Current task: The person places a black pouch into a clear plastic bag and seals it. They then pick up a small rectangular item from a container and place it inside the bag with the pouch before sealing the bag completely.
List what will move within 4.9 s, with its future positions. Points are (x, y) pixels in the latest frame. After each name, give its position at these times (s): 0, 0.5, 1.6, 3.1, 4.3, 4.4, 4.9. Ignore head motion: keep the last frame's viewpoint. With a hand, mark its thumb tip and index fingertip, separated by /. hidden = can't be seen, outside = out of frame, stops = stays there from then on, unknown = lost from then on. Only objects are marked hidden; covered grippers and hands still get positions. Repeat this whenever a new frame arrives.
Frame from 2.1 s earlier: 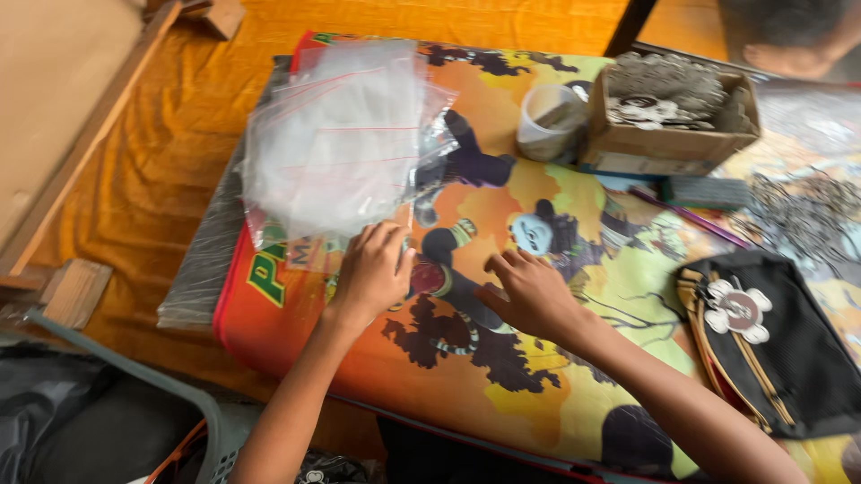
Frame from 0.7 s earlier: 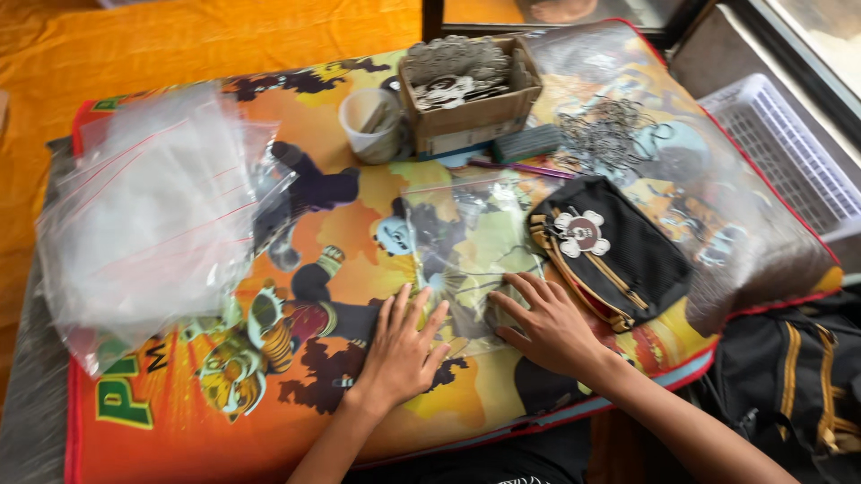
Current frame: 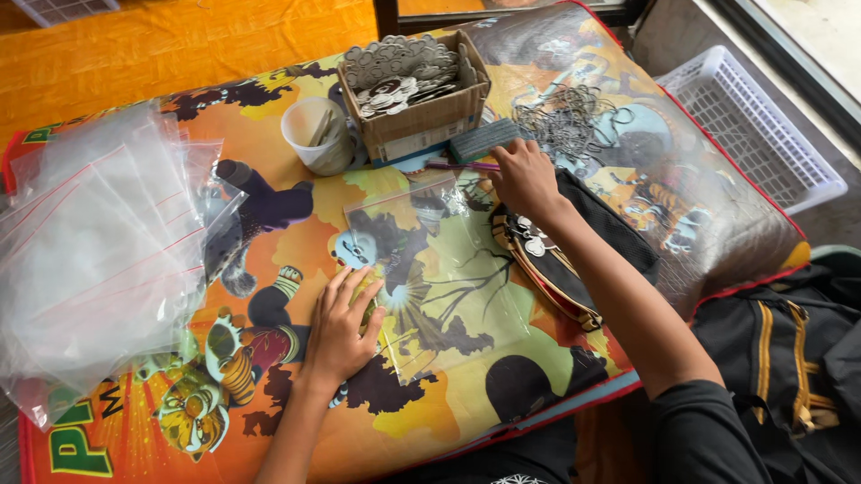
clear plastic zip bag: (437, 280) (425, 274) stops
purple toothbrush: (478, 167) (430, 232) (432, 339) (411, 288) (471, 226) (468, 227) (476, 263)
left hand: (381, 309)/(380, 282) (362, 300)/(370, 278) (376, 317)/(371, 276) (381, 331)/(369, 286) stops
right hand: (491, 177)/(493, 158) (461, 242)/(447, 229) (466, 346)/(461, 351) (444, 299)/(423, 288) (496, 250)/(481, 226) (494, 256)/(481, 237) (502, 288)/(486, 264)

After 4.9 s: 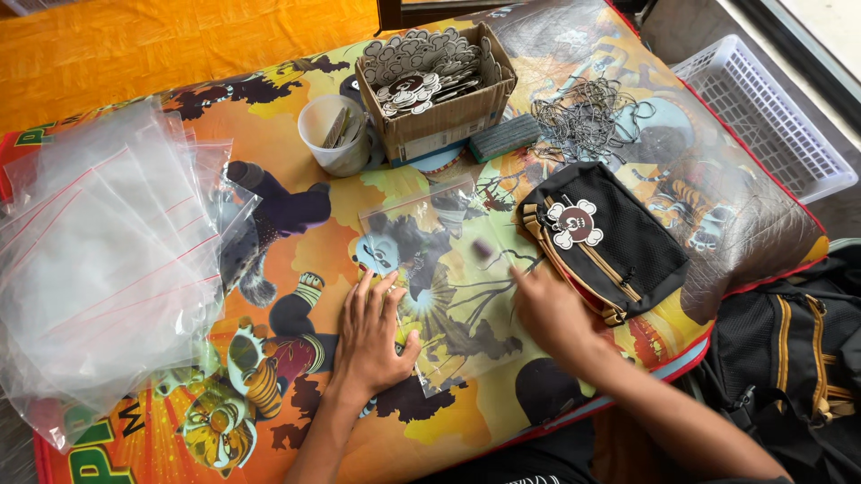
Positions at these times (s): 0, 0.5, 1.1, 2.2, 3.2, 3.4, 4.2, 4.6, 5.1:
purple toothbrush: (504, 266) (510, 297) (476, 374) (565, 365) (480, 349) (447, 359) (438, 330) (398, 227) (425, 215)
left hand: (413, 334)/(404, 294) (412, 335)/(405, 293) (413, 335)/(405, 293) (413, 334)/(407, 293) (408, 336)/(402, 296) (403, 332)/(402, 297) (415, 353)/(406, 287) (418, 353)/(400, 285) (420, 337)/(399, 281)
right hand: (529, 290)/(512, 266) (526, 323)/(519, 303) (507, 399)/(489, 380) (580, 395)/(573, 379) (506, 368)/(490, 351) (478, 382)/(464, 361) (471, 329)/(450, 327) (419, 239)/(412, 232) (446, 225)/(436, 218)

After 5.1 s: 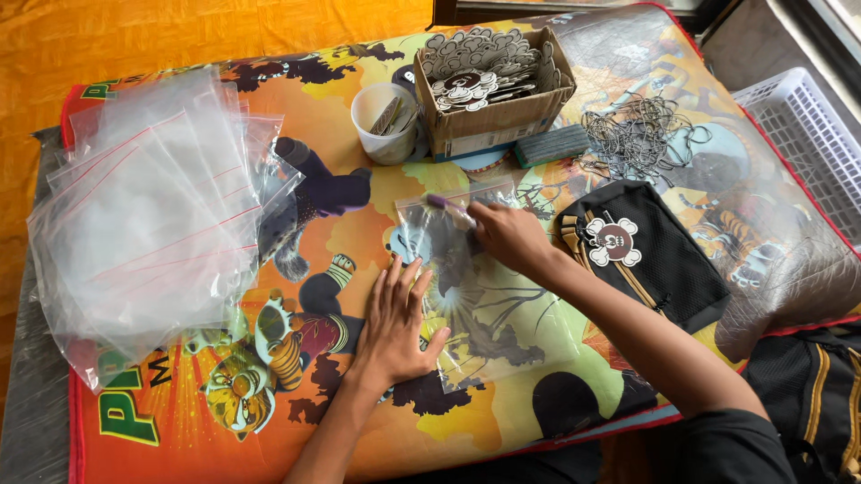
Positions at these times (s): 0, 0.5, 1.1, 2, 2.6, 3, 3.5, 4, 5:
purple toothbrush: (461, 212) (520, 203) (516, 242) (533, 362) (547, 381) (468, 392) (466, 300) (445, 190) (484, 165)
left hand: (444, 333)/(431, 274) (446, 333)/(432, 278) (446, 332)/(433, 279) (447, 328)/(436, 277) (446, 329)/(434, 276) (437, 321)/(432, 276) (437, 355)/(433, 277) (439, 359)/(451, 294) (439, 323)/(444, 331)
right hand: (481, 226)/(472, 217) (534, 222)/(525, 207) (530, 269)/(522, 245) (557, 403)/(545, 377) (562, 415)/(555, 394) (499, 422)/(480, 396) (493, 318)/(484, 311) (469, 199)/(464, 190) (541, 270)/(516, 255)

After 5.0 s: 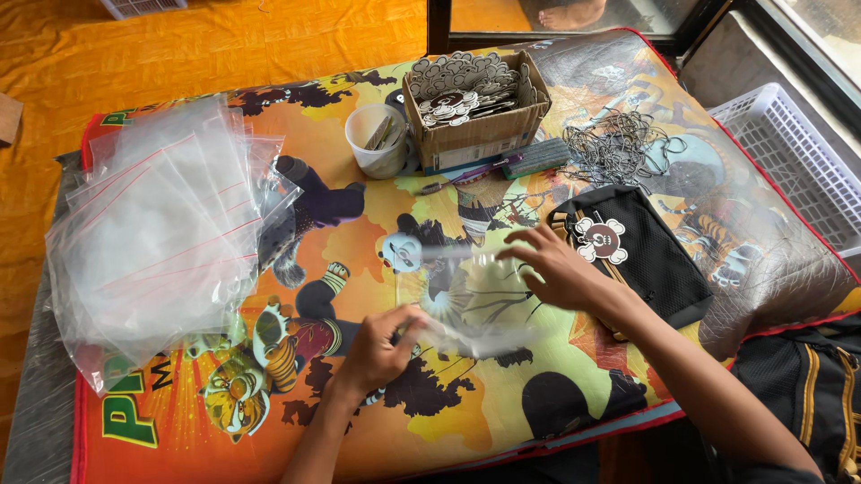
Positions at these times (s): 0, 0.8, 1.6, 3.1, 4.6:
clear plastic zip bag: (471, 298) (477, 297) (462, 284) (450, 289) (455, 298)
purple toothbrush: (468, 176) (468, 176) (468, 176) (435, 365) (437, 256)
left hand: (425, 323)/(431, 331) (481, 391)/(468, 380) (464, 380)/(454, 370) (387, 315)/(392, 280) (408, 350)/(402, 282)
right hand: (525, 273)/(501, 260) (522, 328)/(547, 303) (511, 353)/(525, 329) (474, 375)/(457, 362) (457, 265)/(454, 264)

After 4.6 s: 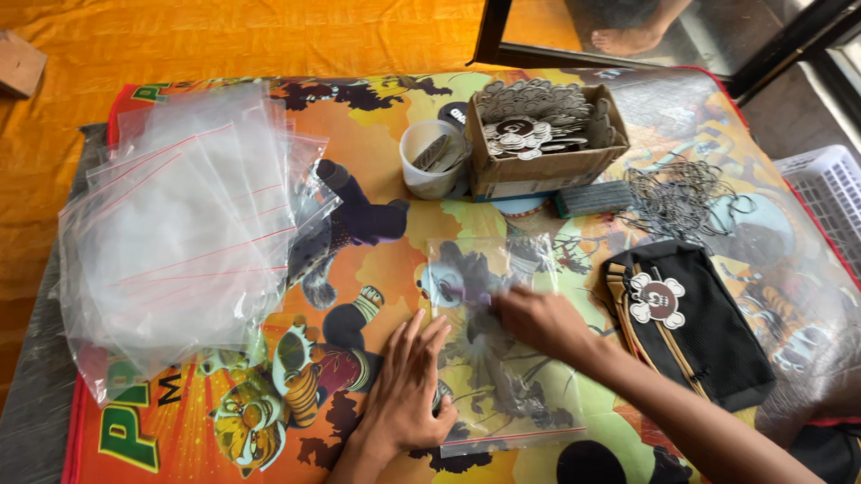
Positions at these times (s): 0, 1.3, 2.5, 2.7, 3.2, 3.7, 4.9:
purple toothbrush: (484, 298) (513, 328) (574, 339) (512, 416) (550, 382) (583, 405) outside
left hand: (444, 401)/(448, 327) (448, 404)/(463, 343) (449, 406)/(463, 345) (447, 406)/(461, 343) (479, 343)/(478, 301) (481, 336)/(485, 295) (478, 339)/(476, 294)
right hand: (501, 307)/(497, 304) (535, 350)/(521, 330) (587, 370)/(583, 347) (536, 450)/(527, 427) (570, 415)/(562, 390) (600, 444)/(596, 419) outside

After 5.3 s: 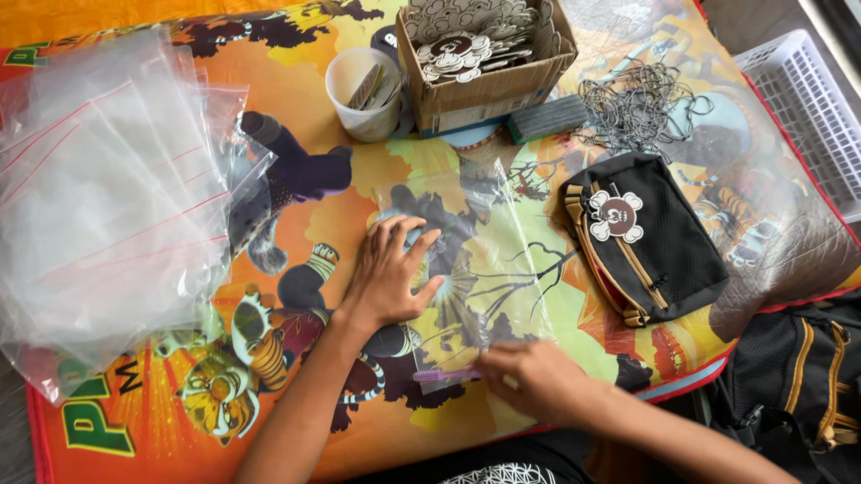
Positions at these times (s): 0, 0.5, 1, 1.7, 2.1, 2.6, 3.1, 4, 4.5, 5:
clear plastic zip bag: (468, 276) (470, 276) (468, 277) (473, 268) (487, 273) (490, 273) (470, 271) (470, 270) (489, 276) (489, 276)
purple toothbrush: (457, 374) (486, 129) (501, 120) stops
black pouch with tan zippers and skull tag: (646, 238) (646, 238) (646, 238) (646, 238) (646, 238) (646, 238) (646, 238) (646, 238) (644, 268) (632, 340)
left hand: (439, 280)/(435, 234) (440, 278)/(437, 232) (439, 279)/(441, 240) (480, 374)/(468, 365) (483, 360)/(477, 367) (482, 359)/(469, 370) (480, 362)/(474, 366) (468, 387)/(437, 355) (634, 342)/(601, 300) (624, 318)/(611, 319)
right hand: (486, 376)/(480, 374) (503, 132)/(506, 128) (515, 203)/(512, 191) (517, 367)/(515, 334) (519, 355)/(518, 353) (514, 356)/(524, 359) (511, 351)/(521, 341) (585, 302)/(610, 272) (691, 317)/(713, 325) (675, 411)/(670, 356)

